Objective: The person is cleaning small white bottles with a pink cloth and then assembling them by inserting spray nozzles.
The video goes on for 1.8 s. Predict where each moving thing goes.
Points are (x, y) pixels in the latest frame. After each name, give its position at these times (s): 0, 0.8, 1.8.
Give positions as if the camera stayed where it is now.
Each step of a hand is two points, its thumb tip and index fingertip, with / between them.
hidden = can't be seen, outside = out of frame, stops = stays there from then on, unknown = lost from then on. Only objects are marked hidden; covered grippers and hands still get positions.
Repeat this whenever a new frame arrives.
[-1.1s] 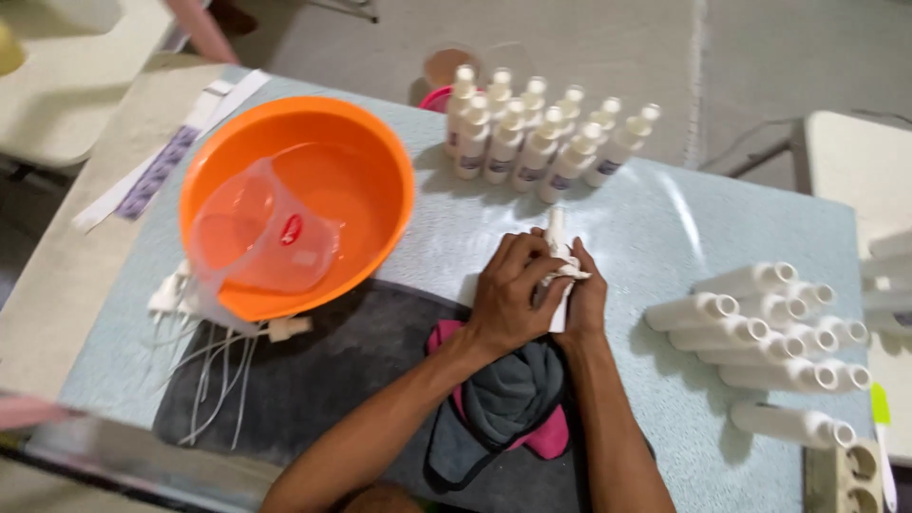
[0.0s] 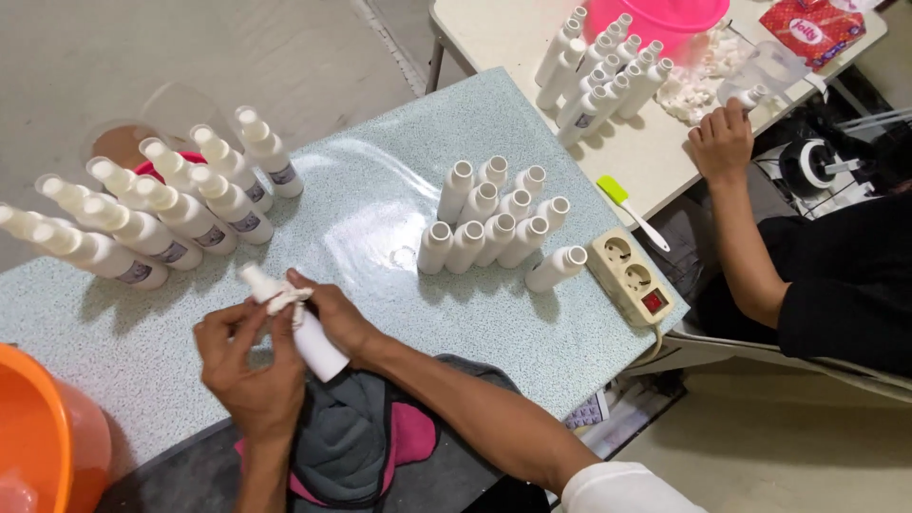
white spray bottle: (302, 331) (283, 342) (311, 322)
small crumpled white wipe: (286, 299) (269, 324) (256, 329)
left hand: (287, 306)/(270, 298) (268, 325)/(259, 318) (270, 339)/(242, 305)
right hand: (291, 273)/(272, 312) (275, 275)/(236, 311) (285, 274)/(270, 296)

